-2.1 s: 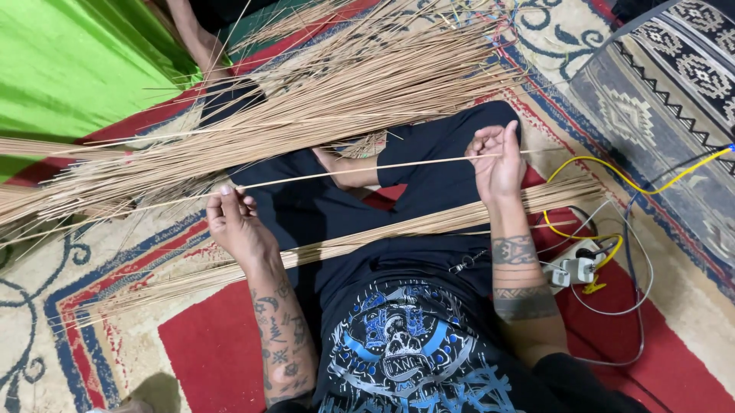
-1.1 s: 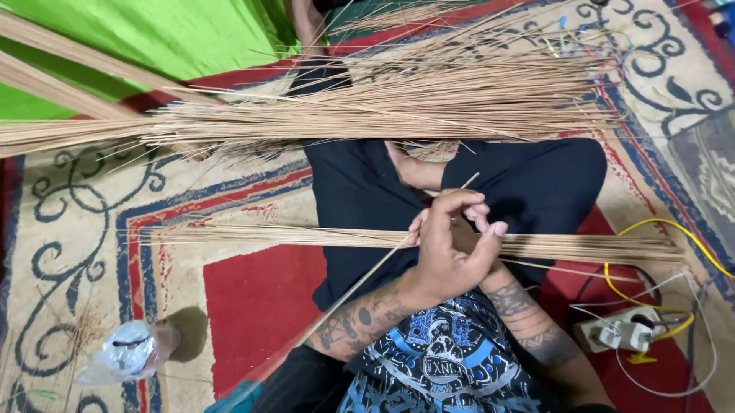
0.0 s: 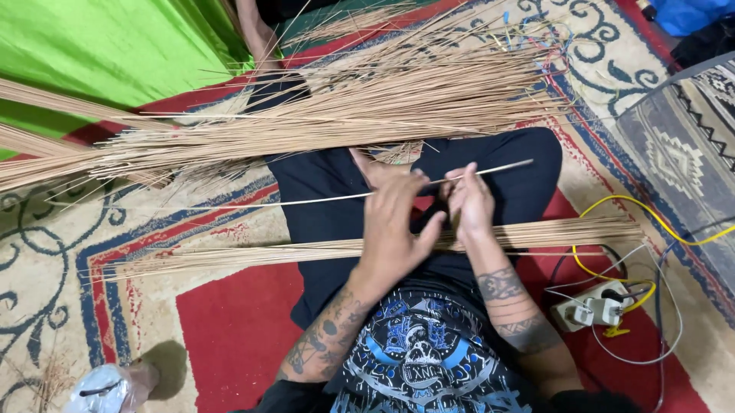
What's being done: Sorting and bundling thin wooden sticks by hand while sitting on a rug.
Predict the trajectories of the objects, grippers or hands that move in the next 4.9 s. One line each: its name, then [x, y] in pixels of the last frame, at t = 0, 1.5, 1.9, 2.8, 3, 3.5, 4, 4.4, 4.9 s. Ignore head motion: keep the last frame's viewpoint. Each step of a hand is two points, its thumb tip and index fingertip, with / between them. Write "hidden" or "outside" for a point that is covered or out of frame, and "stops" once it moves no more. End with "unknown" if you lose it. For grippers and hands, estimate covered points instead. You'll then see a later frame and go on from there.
single thin wooden stick: [327, 200] [321, 257] [319, 278] [353, 174] [360, 176] [296, 176] [293, 175] [344, 192] [596, 139]
left hand: [439, 211]/[428, 179] [409, 195]/[410, 189] [406, 196]/[406, 187] [319, 173]/[328, 166] [330, 173]/[337, 171] [290, 169]/[296, 161] [304, 171]/[310, 166] [217, 196]/[229, 186] [440, 224]/[439, 181]
right hand: [475, 160]/[449, 173] [395, 199]/[377, 207] [404, 200]/[387, 212] [512, 144]/[488, 155] [474, 150]/[451, 159] [439, 175]/[432, 163] [412, 205]/[403, 202] [455, 195]/[449, 196] [574, 147]/[578, 126]

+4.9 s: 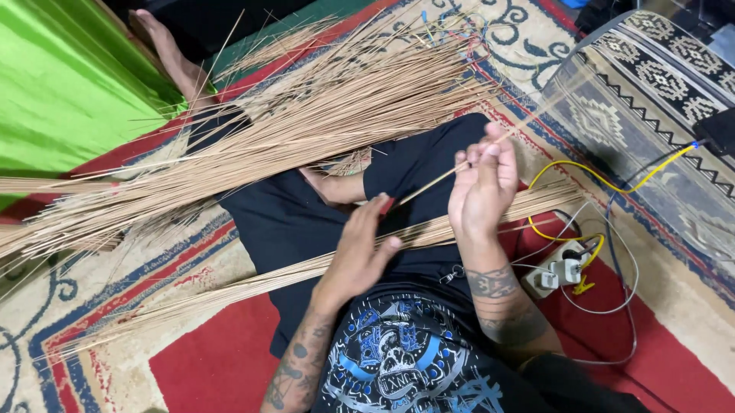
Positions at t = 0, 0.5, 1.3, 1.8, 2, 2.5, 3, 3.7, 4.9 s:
bundle of thin wooden sticks: [316, 266] [316, 266] [316, 266] [316, 266] [316, 266] [316, 266] [316, 266] [330, 262] [333, 262]
single thin wooden stick: [505, 135] [513, 188] [518, 253] [563, 222] [540, 220] [503, 202] [409, 201] hidden hidden
left hand: [390, 237]/[382, 197] [321, 179]/[335, 165] [344, 183]/[351, 182] [343, 192]/[346, 187] [344, 189]/[344, 186] [333, 192]/[334, 189] [316, 202]/[297, 180] [342, 259]/[341, 258] [268, 207]/[277, 197]
right hand: [490, 146]/[488, 127] [471, 180]/[475, 174] [468, 205]/[487, 209] [511, 202]/[542, 196] [521, 196]/[546, 199] [461, 180]/[473, 183] [404, 206]/[388, 203] [434, 227]/[427, 224] [370, 217]/[361, 211]

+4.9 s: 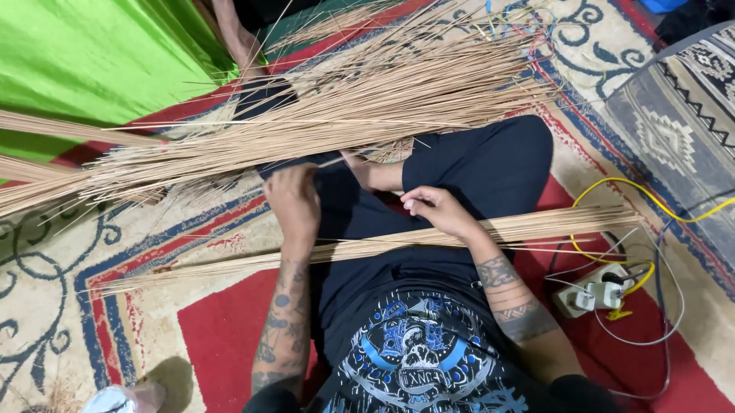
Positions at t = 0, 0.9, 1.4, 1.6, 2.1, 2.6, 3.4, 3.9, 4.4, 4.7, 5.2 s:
bundle of thin wooden sticks: [362, 248] [362, 248] [362, 248] [362, 248] [362, 248] [362, 248] [363, 254] [366, 242] [353, 227] [270, 242] [263, 246]
single thin brown stick: [327, 164] [547, 158] [439, 180] [373, 184] [440, 173] [467, 164] hidden hidden hidden hidden hidden
left hand: [311, 179]/[321, 170] [255, 200]/[249, 189] [332, 203]/[335, 193] [268, 197]/[272, 194] [355, 199]/[367, 191] [382, 216]/[379, 198] [322, 259]/[329, 251] [361, 261]/[370, 226] [341, 240]/[351, 227] [283, 251]/[293, 250] [288, 245]/[294, 240]
right hand: [409, 204]/[402, 197] [570, 137]/[548, 144] [437, 168]/[424, 179] [463, 157]/[449, 168] [422, 177]/[413, 177] [415, 183]/[406, 183] [516, 162]/[528, 143] [428, 201]/[428, 190] [532, 161]/[533, 151] [555, 165]/[548, 155] [496, 163]/[499, 145]

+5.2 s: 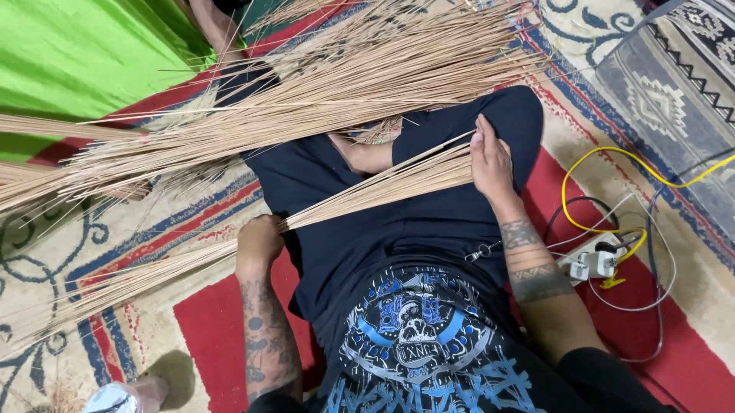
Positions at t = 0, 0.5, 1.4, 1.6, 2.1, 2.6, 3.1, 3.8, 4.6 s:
bundle of thin wooden sticks: [247, 241] [238, 248] [249, 245] [278, 235] [271, 240] [257, 249] [250, 245] [238, 248] [230, 255]
left hand: [274, 238]/[281, 232] [276, 242]/[282, 227] [305, 233]/[310, 222] [325, 227]/[317, 228] [334, 230]/[312, 233] stops
right hand: [477, 137]/[479, 118] [446, 135]/[448, 141] [471, 136]/[486, 120] [501, 134]/[519, 122] [502, 129]/[498, 117] [485, 124]/[484, 115] [454, 135]/[426, 139] [432, 154]/[422, 144] [409, 185]/[406, 179]

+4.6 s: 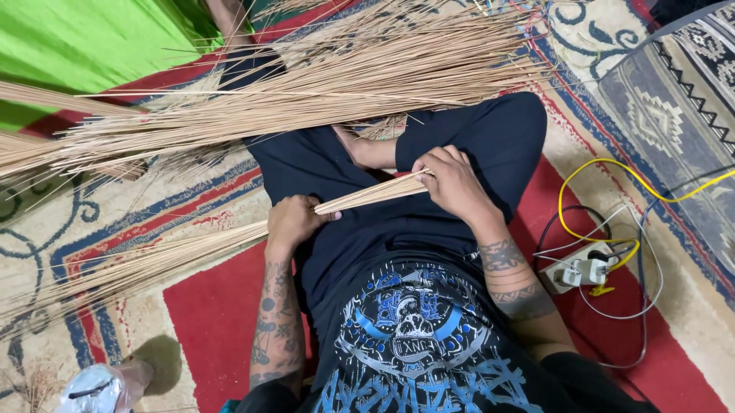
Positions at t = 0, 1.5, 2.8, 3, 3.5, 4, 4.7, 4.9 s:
bundle of thin wooden sticks: [235, 236] [240, 234] [174, 93] [200, 89] [201, 127] [185, 144] [156, 139] [175, 163]
left hand: [338, 216]/[319, 221] [335, 208]/[325, 205] [315, 106]/[340, 139] [293, 101]/[324, 141] [322, 119]/[345, 151] [305, 125]/[323, 160] [310, 137]/[319, 162] [307, 143]/[317, 172]
right hand: [420, 179]/[418, 173] [403, 198]/[404, 150] [402, 189]/[405, 155] [481, 129]/[458, 123] [449, 138]/[425, 142] [442, 139]/[412, 145] [491, 125]/[453, 127] [446, 143]/[421, 148]

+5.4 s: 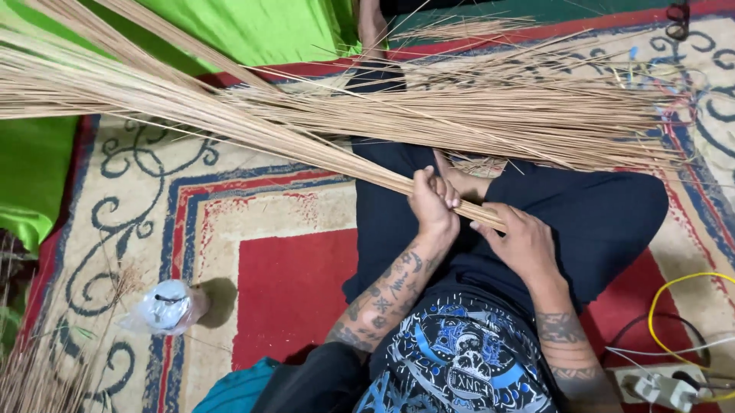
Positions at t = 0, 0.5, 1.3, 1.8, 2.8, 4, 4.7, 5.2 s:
bundle of thin wooden sticks: [253, 132] [296, 131] [421, 191] [421, 197] [477, 240] stops
single thin wooden stick: hidden hidden hidden hidden hidden [410, 149] [382, 146] [309, 151]
left hand: [427, 168]/[430, 197] [406, 151]/[413, 180] [398, 176]/[409, 196] [448, 244]/[449, 208] [448, 213]/[452, 189] [429, 153]/[422, 152] [426, 154]/[403, 144] [325, 168]/[332, 160]
right hand: [476, 230]/[484, 207] [501, 230]/[506, 222] [490, 243]/[494, 235] [488, 244]/[501, 247] [496, 232]/[499, 228] [501, 232]/[501, 227] [502, 234]/[503, 228] [505, 236]/[505, 231]

